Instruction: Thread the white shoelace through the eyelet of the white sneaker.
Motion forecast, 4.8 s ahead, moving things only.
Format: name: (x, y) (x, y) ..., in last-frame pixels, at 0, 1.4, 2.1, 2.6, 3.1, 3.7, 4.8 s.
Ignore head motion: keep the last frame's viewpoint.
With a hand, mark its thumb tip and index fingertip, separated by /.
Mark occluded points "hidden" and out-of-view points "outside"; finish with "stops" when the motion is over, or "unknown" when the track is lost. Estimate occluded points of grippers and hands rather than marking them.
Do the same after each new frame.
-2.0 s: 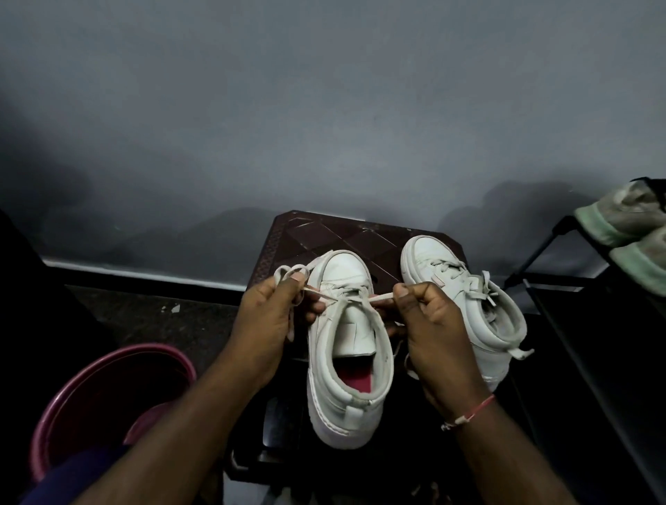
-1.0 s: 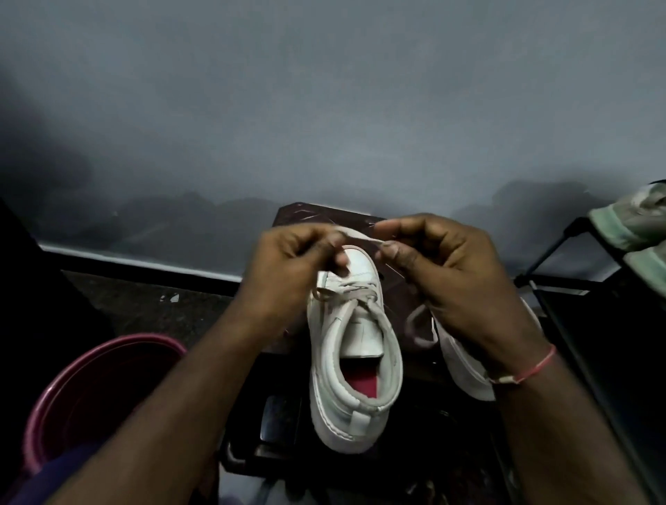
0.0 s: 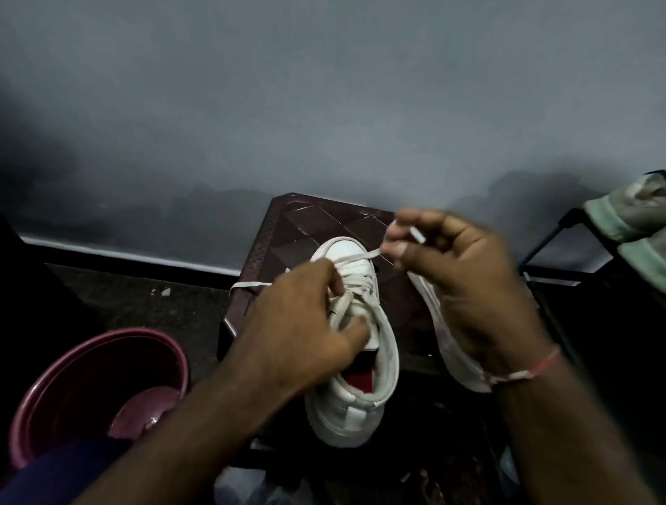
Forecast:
white shoelace: (359, 260) (355, 273) (349, 273) (326, 299) (325, 305) (315, 307) (324, 280)
left hand: (365, 311)/(345, 292) (359, 315)/(351, 306) (356, 330)/(351, 322) (347, 350)/(332, 357) (352, 354)/(334, 365) (353, 355)/(336, 361) (345, 327)/(361, 291)
right hand: (389, 252)/(396, 216) (382, 277)/(383, 265) (403, 251)/(393, 239) (364, 315)/(337, 313) (364, 326)/(354, 313) (345, 317)/(325, 307) (365, 299)/(367, 310)

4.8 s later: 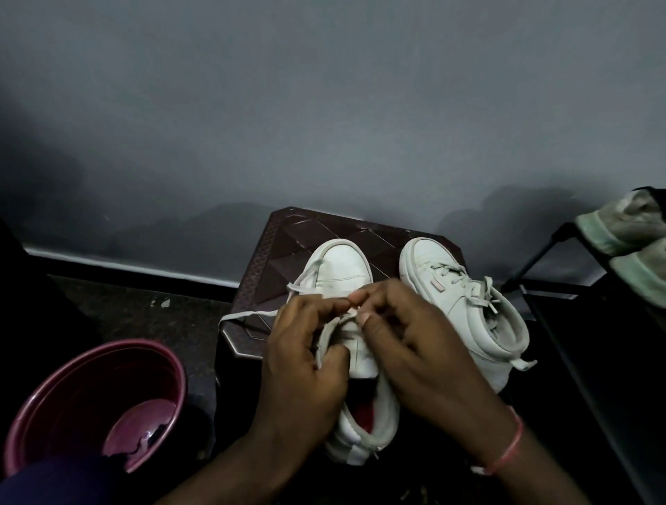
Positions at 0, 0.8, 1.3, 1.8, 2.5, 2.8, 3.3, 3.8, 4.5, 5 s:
white shoelace: (317, 292) (350, 304) (339, 306) (361, 316) (357, 310) (353, 309) (378, 275) (377, 291) (376, 308) (379, 305)
left hand: (338, 337)/(354, 303) (340, 343)/(350, 312) (347, 334)/(352, 301) (339, 340)/(354, 288) (346, 341)/(352, 291) (345, 326)/(358, 305) (384, 283)/(401, 245) (369, 276)/(376, 241) (383, 305)/(370, 305) (390, 297)/(368, 302)
right hand: (356, 310)/(358, 321) (359, 324)/(361, 322) (347, 329)/(338, 322) (417, 256)/(410, 258) (370, 303)/(369, 331) (361, 316)/(353, 339) (394, 238)/(377, 250) (388, 247)/(386, 252) (388, 304)/(382, 310) (381, 307)/(374, 300)

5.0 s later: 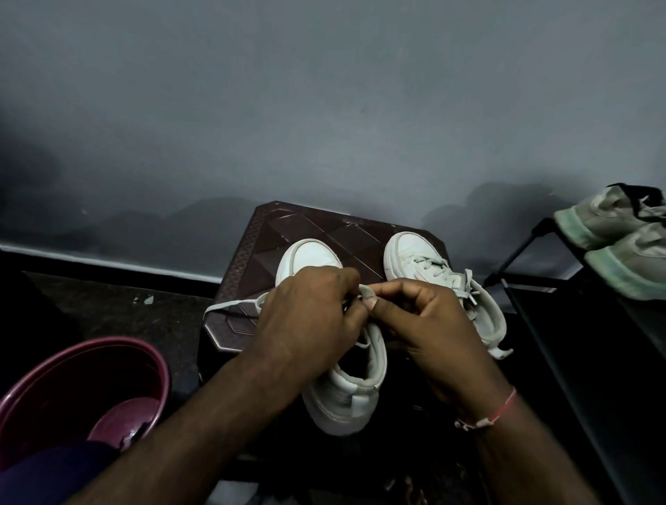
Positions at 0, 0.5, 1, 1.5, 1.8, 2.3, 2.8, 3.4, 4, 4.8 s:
white shoelace: (362, 298) (369, 288) (362, 293) (346, 305) (376, 277) (368, 294) (353, 295) (320, 291) (326, 249) (325, 234)
left hand: (373, 290)/(351, 295) (353, 303)/(352, 294) (358, 298)/(362, 291) (349, 303)/(358, 293) (343, 317)/(359, 289) (344, 314)/(357, 292) (341, 303)/(341, 257) (285, 291)/(275, 309) (317, 211)/(330, 175) (274, 197)/(274, 210)
right hand: (364, 300)/(357, 293) (410, 252)/(398, 262) (376, 273)/(363, 287) (364, 293)/(361, 305) (420, 232)/(400, 257) (379, 267)/(407, 305) (380, 276)/(400, 308) (364, 287)/(368, 311) (296, 272)/(317, 215) (362, 260)/(348, 269)

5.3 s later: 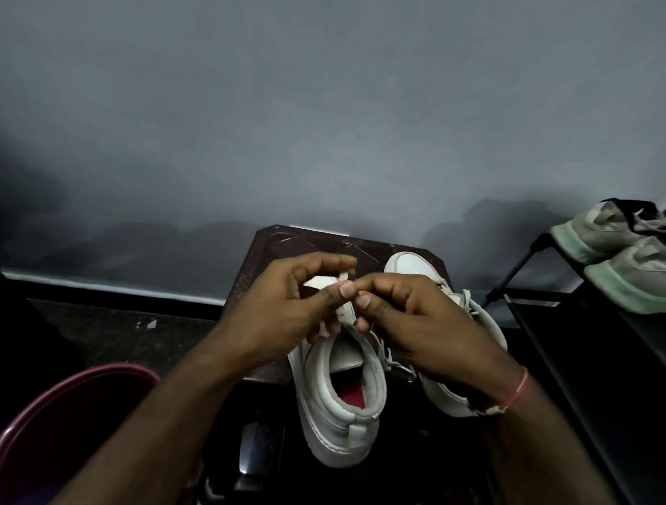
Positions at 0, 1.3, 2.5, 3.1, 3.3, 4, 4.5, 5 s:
white sneaker with red insole: (337, 367) (338, 367) (344, 375) (342, 379) (342, 380) (338, 354) (340, 365) (344, 366)
white shoelace: (346, 297) (341, 320) (344, 332) (347, 322) (347, 321) (330, 286) (337, 293) (337, 308)
left hand: (353, 287)/(361, 273) (330, 358)/(325, 348) (349, 357)/(346, 348) (353, 333)/(348, 332) (352, 345)/(348, 349) (344, 320)/(343, 333) (352, 320)/(353, 324) (352, 328)/(338, 330)
right hand: (356, 291)/(337, 302) (361, 311)/(356, 313) (355, 346)/(370, 332) (349, 331)/(350, 334) (351, 324)/(355, 335) (355, 290)/(334, 269) (354, 331)/(343, 319) (366, 309)/(366, 311)

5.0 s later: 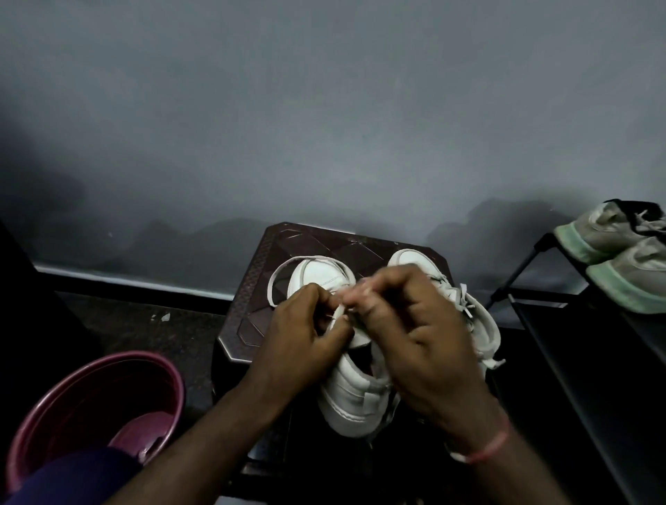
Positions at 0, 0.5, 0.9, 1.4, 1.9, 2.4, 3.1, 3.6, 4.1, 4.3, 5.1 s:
white sneaker with red insole: (342, 348) (336, 346) (334, 347) (335, 343) (336, 343) (335, 343) (336, 342) (334, 340) (339, 341) (340, 341) (318, 343)
white shoelace: (335, 292) (330, 296) (324, 298) (324, 293) (324, 292) (318, 297) (309, 292) (263, 233) (327, 303) (333, 300) (331, 295)
left hand: (351, 315)/(339, 317) (324, 313)/(327, 322) (327, 313)/(331, 320) (333, 314)/(338, 306) (316, 287)/(323, 301) (309, 316)/(311, 321) (294, 276)/(304, 271) (209, 188)/(228, 190) (329, 314)/(328, 301) (332, 306)/(326, 314) (316, 290)/(333, 289)
right hand: (361, 293)/(361, 295) (344, 313)/(342, 295) (331, 309)/(336, 285) (332, 297)/(343, 284) (334, 319)/(332, 286) (316, 317)/(328, 300) (321, 324)/(330, 301) (322, 328)/(328, 303) (344, 305)/(351, 294) (365, 312)/(361, 321) (355, 302)/(351, 308)

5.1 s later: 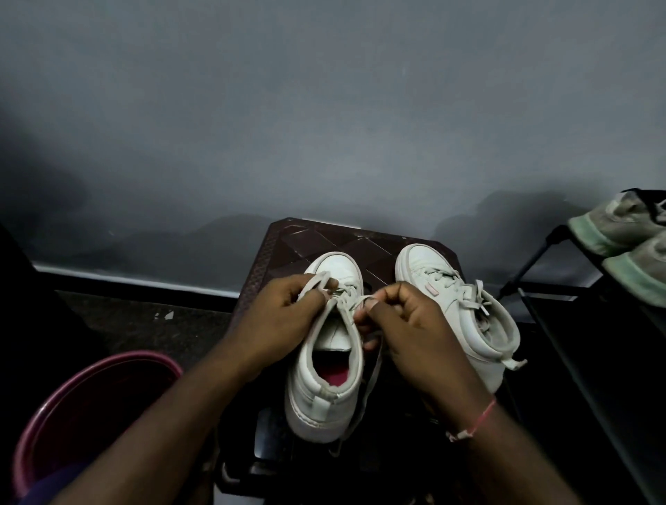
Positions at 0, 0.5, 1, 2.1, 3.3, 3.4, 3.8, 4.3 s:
white shoelace: (341, 295) (334, 291) (338, 296) (444, 169) (466, 176) (453, 176) (517, 264) (404, 237)
left hand: (325, 289)/(343, 288) (333, 297)/(324, 308) (334, 297)/(323, 311) (531, 34)/(451, 127) (475, 148)/(453, 168) (441, 145)/(415, 166) (482, 309)/(464, 323) (397, 296)/(409, 278)
right hand: (367, 302)/(363, 308) (346, 301)/(339, 301) (367, 302)/(363, 312) (403, 174)/(371, 153) (482, 216)/(451, 235) (496, 254)/(471, 290) (648, 94)/(598, 113) (438, 173)/(417, 188)

